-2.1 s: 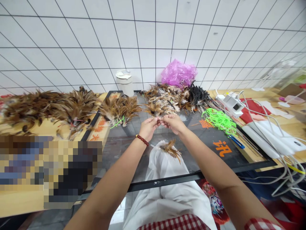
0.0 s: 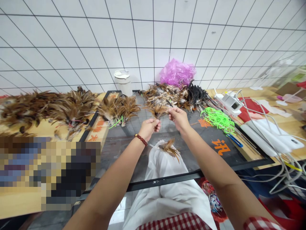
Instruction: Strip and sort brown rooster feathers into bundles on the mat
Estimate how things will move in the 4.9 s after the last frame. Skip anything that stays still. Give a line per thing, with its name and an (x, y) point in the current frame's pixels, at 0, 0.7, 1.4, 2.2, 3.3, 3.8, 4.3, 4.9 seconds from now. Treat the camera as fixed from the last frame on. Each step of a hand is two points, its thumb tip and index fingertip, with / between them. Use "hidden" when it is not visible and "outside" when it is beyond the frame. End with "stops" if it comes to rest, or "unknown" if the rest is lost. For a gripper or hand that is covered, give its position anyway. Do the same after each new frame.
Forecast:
left hand: (161, 120)/(160, 123) (155, 116)/(155, 118) (156, 117)/(156, 118) (159, 118)/(158, 121) (164, 123)/(161, 126) stops
right hand: (168, 110)/(170, 111) (166, 117)/(164, 116) (164, 119)/(164, 120) (161, 118)/(162, 119) (162, 121)/(163, 122) stops

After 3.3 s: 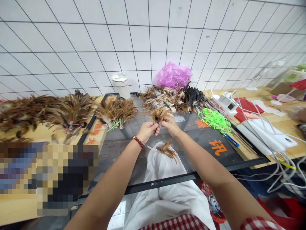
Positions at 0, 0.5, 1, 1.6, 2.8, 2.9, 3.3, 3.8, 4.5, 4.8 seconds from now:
small bunch of brown rooster feathers: (159, 116) (159, 115) (158, 115) (158, 115) (155, 113) (153, 113) stops
left hand: (161, 125)/(159, 128) (161, 124)/(159, 129) (160, 124)/(158, 128) (161, 126)/(159, 129) (159, 123)/(158, 125) (157, 121)/(157, 122) stops
right hand: (159, 123)/(161, 124) (158, 123)/(161, 124) (158, 123)/(160, 123) (158, 123)/(159, 125) (158, 127)/(158, 122) (157, 129)/(156, 119) (155, 127)/(157, 117) (154, 126)/(157, 117) stops

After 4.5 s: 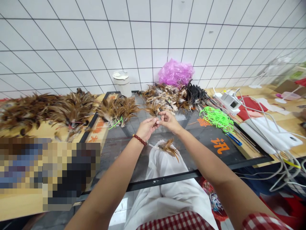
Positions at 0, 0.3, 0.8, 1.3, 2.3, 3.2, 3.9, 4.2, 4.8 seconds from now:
small bunch of brown rooster feathers: (153, 111) (154, 111) (163, 115) (163, 115) (142, 107) (147, 109) (158, 111) (158, 112) (161, 113)
left hand: (158, 119)/(157, 120) (158, 120)/(158, 121) (163, 126)/(161, 128) (163, 126)/(163, 127) (150, 114)/(149, 116) (153, 115)/(153, 117) (160, 119)/(160, 122) (161, 119)/(160, 122) (162, 120)/(160, 124)
right hand: (157, 123)/(159, 115) (158, 123)/(158, 117) (161, 124)/(162, 125) (160, 123)/(162, 123) (159, 113)/(158, 113) (167, 117)/(167, 116) (161, 118)/(163, 118) (161, 119)/(163, 118) (160, 120)/(161, 122)

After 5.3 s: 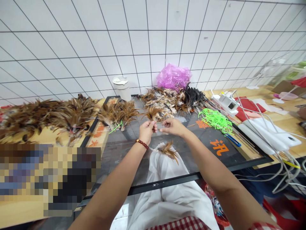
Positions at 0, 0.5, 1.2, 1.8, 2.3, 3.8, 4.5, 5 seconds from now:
small bunch of brown rooster feathers: (152, 113) (153, 113) (156, 115) (160, 116) (161, 116) (149, 112) (150, 112) (156, 115)
right hand: (161, 131)/(162, 126) (169, 129)/(168, 131) (159, 124)/(160, 123) (158, 125)/(160, 124) (160, 122)/(162, 124) (169, 121)/(167, 121) (162, 119)/(163, 121) (160, 121)/(162, 122)

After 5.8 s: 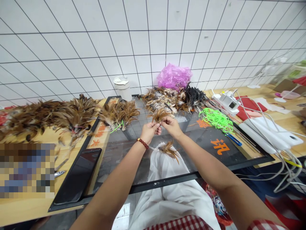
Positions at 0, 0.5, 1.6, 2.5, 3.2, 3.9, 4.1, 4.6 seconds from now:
small bunch of brown rooster feathers: (160, 116) (154, 113) (160, 116) (151, 112) (158, 115) (157, 115) (152, 113) (149, 112)
left hand: (162, 123)/(160, 127) (158, 120)/(157, 123) (161, 124)/(161, 127) (156, 120)/(156, 122) (162, 123)/(161, 126) (162, 123)/(160, 126) (159, 121)/(157, 123) (156, 119)/(155, 122)
right hand: (160, 122)/(161, 122) (173, 121)/(172, 121) (173, 119)/(172, 120) (170, 122)/(170, 123) (159, 122)/(161, 123) (160, 121)/(161, 123) (157, 125)/(159, 127) (163, 119)/(164, 120)

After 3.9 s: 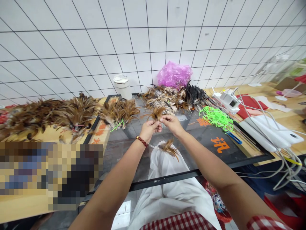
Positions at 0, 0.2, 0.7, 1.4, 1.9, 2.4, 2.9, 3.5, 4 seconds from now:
small bunch of brown rooster feathers: (157, 113) (152, 111) (149, 110) (156, 113) (152, 112) (149, 111) (156, 113) (159, 113) (164, 119)
left hand: (162, 122)/(160, 124) (159, 119)/(157, 122) (156, 118)/(155, 120) (160, 121)/(160, 124) (157, 119)/(156, 122) (155, 118)/(154, 121) (160, 120)/(158, 124) (161, 121)/(160, 126) (165, 129)/(164, 133)
right hand: (160, 120)/(161, 121) (157, 123)/(159, 125) (163, 117)/(164, 118) (159, 120)/(161, 120) (161, 118)/(162, 119) (164, 116)/(165, 117) (161, 118)/(162, 119) (160, 120)/(162, 122) (163, 128)/(162, 127)

